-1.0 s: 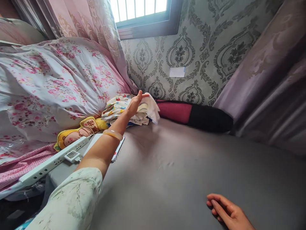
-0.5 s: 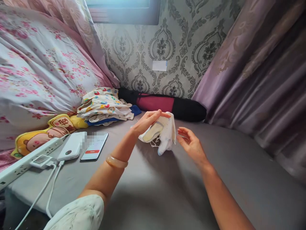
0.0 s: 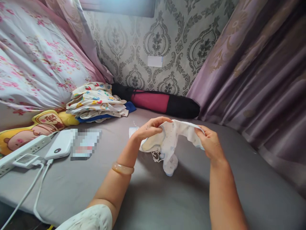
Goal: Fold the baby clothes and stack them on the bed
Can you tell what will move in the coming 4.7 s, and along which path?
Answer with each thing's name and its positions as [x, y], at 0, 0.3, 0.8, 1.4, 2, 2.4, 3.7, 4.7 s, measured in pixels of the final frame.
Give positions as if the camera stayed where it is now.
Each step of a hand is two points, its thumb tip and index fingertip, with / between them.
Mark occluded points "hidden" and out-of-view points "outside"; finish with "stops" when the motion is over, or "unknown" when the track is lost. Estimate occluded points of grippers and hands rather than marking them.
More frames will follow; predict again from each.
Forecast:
white baby shirt with blue trim: [170, 138] [179, 145] [176, 155] [171, 152] [170, 152] [170, 153] [176, 144] [182, 127]
left hand: [165, 131]/[171, 123] [171, 132]/[174, 129] [178, 142]/[180, 144] [155, 131]/[159, 130] [155, 146]/[156, 143] [154, 146]/[154, 145] [166, 120]/[161, 120] [168, 102]/[165, 104]
right hand: [194, 127]/[189, 126] [206, 137]/[202, 140] [190, 149]/[186, 145] [181, 140]/[179, 143] [180, 141]/[179, 144] [180, 141]/[179, 143] [207, 137]/[200, 135] [219, 123]/[208, 123]

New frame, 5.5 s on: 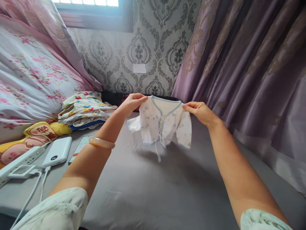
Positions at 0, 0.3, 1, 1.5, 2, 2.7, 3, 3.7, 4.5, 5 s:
white baby shirt with blue trim: [162, 123] [161, 120] [162, 133] [158, 164] [157, 160] [157, 146] stops
left hand: [150, 98]/[147, 102] [151, 98]/[149, 102] [144, 105]/[142, 107] [146, 132]/[142, 136] [149, 132]/[146, 135] [150, 125]/[147, 125] [151, 129]/[152, 128] [166, 133]/[168, 133] [164, 135]/[169, 132] [165, 136]/[169, 132]
right hand: [182, 106]/[181, 109] [179, 106]/[179, 108] [184, 114]/[182, 117] [170, 135]/[172, 140] [169, 136]/[170, 139] [168, 127]/[169, 128] [163, 132]/[164, 128] [189, 140]/[188, 142] [188, 133]/[189, 133] [194, 136]/[192, 135]

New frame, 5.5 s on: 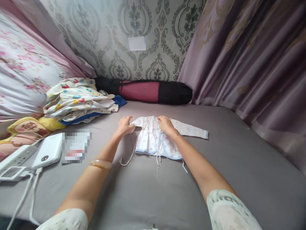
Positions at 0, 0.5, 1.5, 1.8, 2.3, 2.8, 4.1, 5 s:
left hand: [133, 125]/[133, 119] [130, 129]/[127, 129] [122, 120]/[121, 121] [122, 118]/[120, 118] [129, 120]/[128, 118] [158, 149]/[156, 146] [140, 142]/[136, 146] [136, 141]/[132, 142]
right hand: [160, 120]/[157, 119] [148, 122]/[148, 119] [146, 123]/[148, 118] [146, 123]/[147, 118] [153, 117]/[152, 114] [161, 143]/[162, 142] [178, 146]/[183, 149] [184, 147]/[187, 149]

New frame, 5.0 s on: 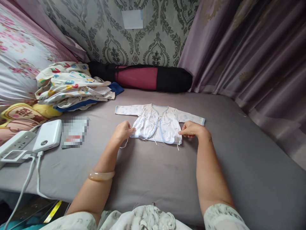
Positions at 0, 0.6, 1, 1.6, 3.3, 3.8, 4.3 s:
left hand: [134, 127]/[130, 128] [152, 133]/[152, 133] [153, 131]/[153, 132] [157, 134]/[160, 137] [154, 131]/[152, 132] stops
right hand: [180, 133]/[183, 135] [162, 134]/[162, 129] [163, 130]/[163, 130] [157, 125]/[157, 123] unknown

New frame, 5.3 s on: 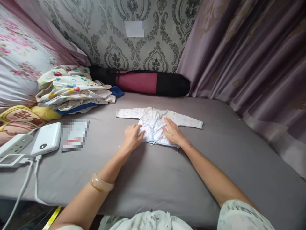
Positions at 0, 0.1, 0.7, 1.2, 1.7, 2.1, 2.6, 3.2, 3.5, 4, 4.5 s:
left hand: [144, 132]/[143, 128] [136, 131]/[134, 131] [135, 138]/[132, 142] [133, 139]/[128, 145] [152, 142]/[150, 141] [152, 140]/[153, 142] [150, 145]/[155, 146] [158, 139]/[157, 129] [161, 137]/[158, 131] [161, 139]/[161, 129] [162, 139]/[159, 126]
right hand: [164, 127]/[164, 120] [173, 127]/[172, 124] [179, 143]/[181, 150] [181, 146]/[186, 152] [162, 144]/[161, 140] [160, 141]/[157, 141] [160, 144]/[155, 144] [165, 135]/[169, 126] [165, 126]/[166, 125] [163, 117]/[168, 112] [154, 115]/[155, 110]

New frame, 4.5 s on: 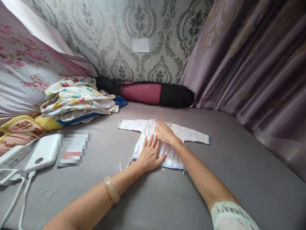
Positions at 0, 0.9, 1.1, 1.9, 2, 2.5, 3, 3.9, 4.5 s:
left hand: [166, 155]/[162, 140] [166, 155]/[163, 140] [159, 144]/[158, 136] [117, 157]/[115, 159] [114, 149]/[113, 151] [150, 138]/[149, 132] [158, 154]/[161, 145] [175, 134]/[180, 133] [183, 139]/[181, 129]
right hand: [157, 128]/[158, 122] [147, 124]/[150, 119] [151, 120]/[152, 115] [159, 157]/[160, 144] [160, 155]/[161, 143] [176, 145]/[175, 138] [166, 154]/[170, 143] [205, 136]/[204, 134] [207, 131]/[206, 131]

